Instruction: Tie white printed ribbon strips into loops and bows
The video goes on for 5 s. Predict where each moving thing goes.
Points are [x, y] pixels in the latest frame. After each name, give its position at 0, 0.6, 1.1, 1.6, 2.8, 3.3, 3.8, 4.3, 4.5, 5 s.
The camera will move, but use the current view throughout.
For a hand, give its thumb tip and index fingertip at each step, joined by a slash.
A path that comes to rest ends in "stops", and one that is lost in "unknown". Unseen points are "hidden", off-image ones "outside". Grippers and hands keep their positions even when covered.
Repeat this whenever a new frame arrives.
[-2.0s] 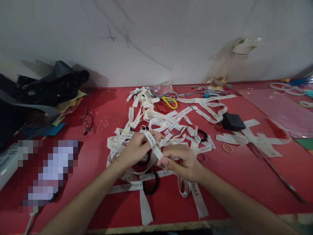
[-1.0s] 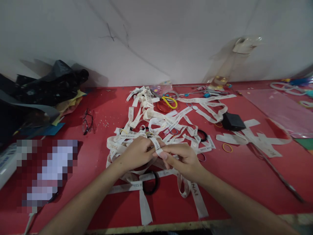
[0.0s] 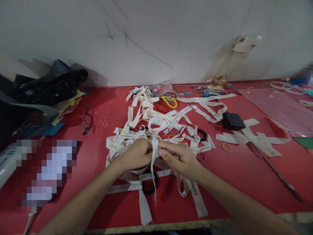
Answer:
left hand: [158, 153]/[156, 159] [161, 151]/[159, 155] [164, 156]/[166, 157] [163, 157]/[162, 162] [168, 155]/[172, 159] [164, 145]/[172, 150] [165, 150]/[170, 146] [167, 150]/[174, 144] stops
right hand: [160, 151]/[150, 146] [163, 145]/[152, 142] [162, 146]/[151, 146] [164, 148]/[153, 145] [160, 150]/[155, 147] [161, 146]/[161, 150] [161, 147]/[162, 148] [160, 148]/[163, 149] stops

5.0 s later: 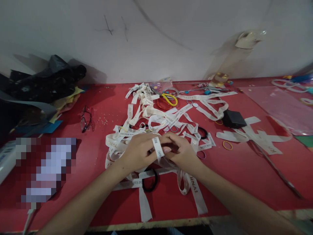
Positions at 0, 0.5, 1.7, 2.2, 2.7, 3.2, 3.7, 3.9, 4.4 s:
white printed ribbon strip: [158, 148] [159, 148] [159, 148] [160, 149] [161, 152] [159, 155] [162, 156] [162, 156] [160, 158]
left hand: [168, 149]/[173, 141] [168, 149]/[167, 146] [167, 148]/[167, 145] [168, 152]/[172, 144] [174, 164]/[169, 168] [170, 176]/[162, 174] [175, 173]/[172, 176] [173, 168]/[165, 181] [172, 182]/[175, 180]
right hand: [160, 148]/[161, 146] [161, 148]/[162, 146] [162, 149]/[161, 146] [164, 148]/[162, 145] [161, 141]/[163, 142] [163, 141]/[162, 142] [165, 141]/[164, 141] stops

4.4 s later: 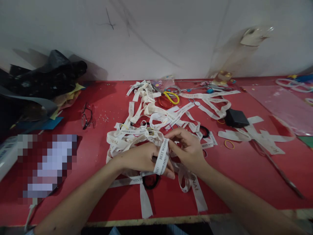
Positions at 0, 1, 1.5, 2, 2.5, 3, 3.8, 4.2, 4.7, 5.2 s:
white printed ribbon strip: [162, 156] [166, 154] [168, 154] [166, 155] stops
left hand: [173, 180]/[176, 177] [176, 175]/[178, 173] [177, 173]/[178, 172] [178, 173]/[172, 175] [177, 174]/[174, 175] [177, 173]/[177, 172] [178, 174]/[178, 170] [178, 177]/[180, 171] [179, 179]/[176, 176] [179, 180]/[176, 178]
right hand: [167, 139]/[166, 138] [173, 139]/[171, 138] [175, 138]/[173, 136] [172, 139]/[170, 139] [171, 141]/[166, 141] stops

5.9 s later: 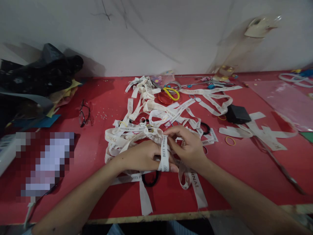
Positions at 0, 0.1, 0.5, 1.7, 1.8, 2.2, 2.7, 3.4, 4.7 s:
white printed ribbon strip: [164, 153] [164, 153] [164, 154] [164, 155] [164, 155] [164, 155] [164, 156] [162, 153] [149, 139]
left hand: [178, 176]/[176, 174] [178, 175]/[176, 174] [178, 173]/[173, 173] [179, 174]/[177, 166] [179, 174]/[177, 166] [179, 176]/[176, 170] [180, 178]/[179, 177] [177, 177]/[177, 164] [150, 123]/[161, 126]
right hand: [169, 136]/[164, 136] [169, 136]/[164, 136] [168, 137]/[163, 136] [167, 138]/[161, 138] [167, 138]/[161, 138] [167, 138]/[162, 137] [166, 137]/[162, 138] [169, 133]/[166, 133] [159, 150]/[159, 152]

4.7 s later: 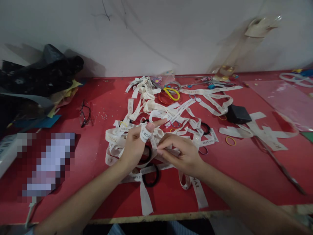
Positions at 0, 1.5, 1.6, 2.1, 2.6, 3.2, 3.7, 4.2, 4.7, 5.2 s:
white printed ribbon strip: [149, 139] [148, 135] [148, 135] [147, 137] [146, 143] [156, 153] [167, 151] [167, 152] [168, 152] [153, 139]
left hand: [150, 123]/[162, 126] [143, 120]/[166, 123] [143, 121]/[166, 124] [153, 123]/[172, 124] [148, 125]/[167, 162] [172, 149]/[171, 186] [182, 162]/[176, 178] [186, 174]/[185, 182] [184, 170]/[186, 183] [157, 125]/[173, 145]
right hand: [159, 150]/[159, 152] [155, 148]/[159, 147] [154, 149]/[158, 148] [160, 157]/[160, 155] [158, 157]/[157, 153] [163, 143]/[157, 138] [173, 136]/[165, 136] [175, 133]/[168, 132] [175, 132]/[169, 130] [166, 137]/[161, 135]

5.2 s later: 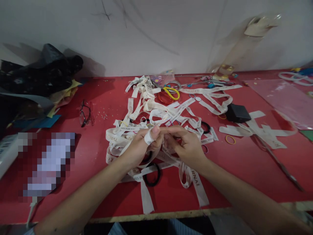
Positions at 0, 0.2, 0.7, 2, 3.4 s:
white printed ribbon strip: [154, 138] [155, 137] [153, 131] [148, 129] [149, 129]
left hand: [157, 124]/[174, 144] [157, 122]/[174, 138] [149, 113]/[166, 121] [143, 109]/[163, 118] [136, 108]/[159, 114]
right hand: [166, 136]/[161, 134] [165, 137]/[165, 137] [163, 140]/[163, 142] [163, 146]/[155, 144] [153, 147]/[159, 149]

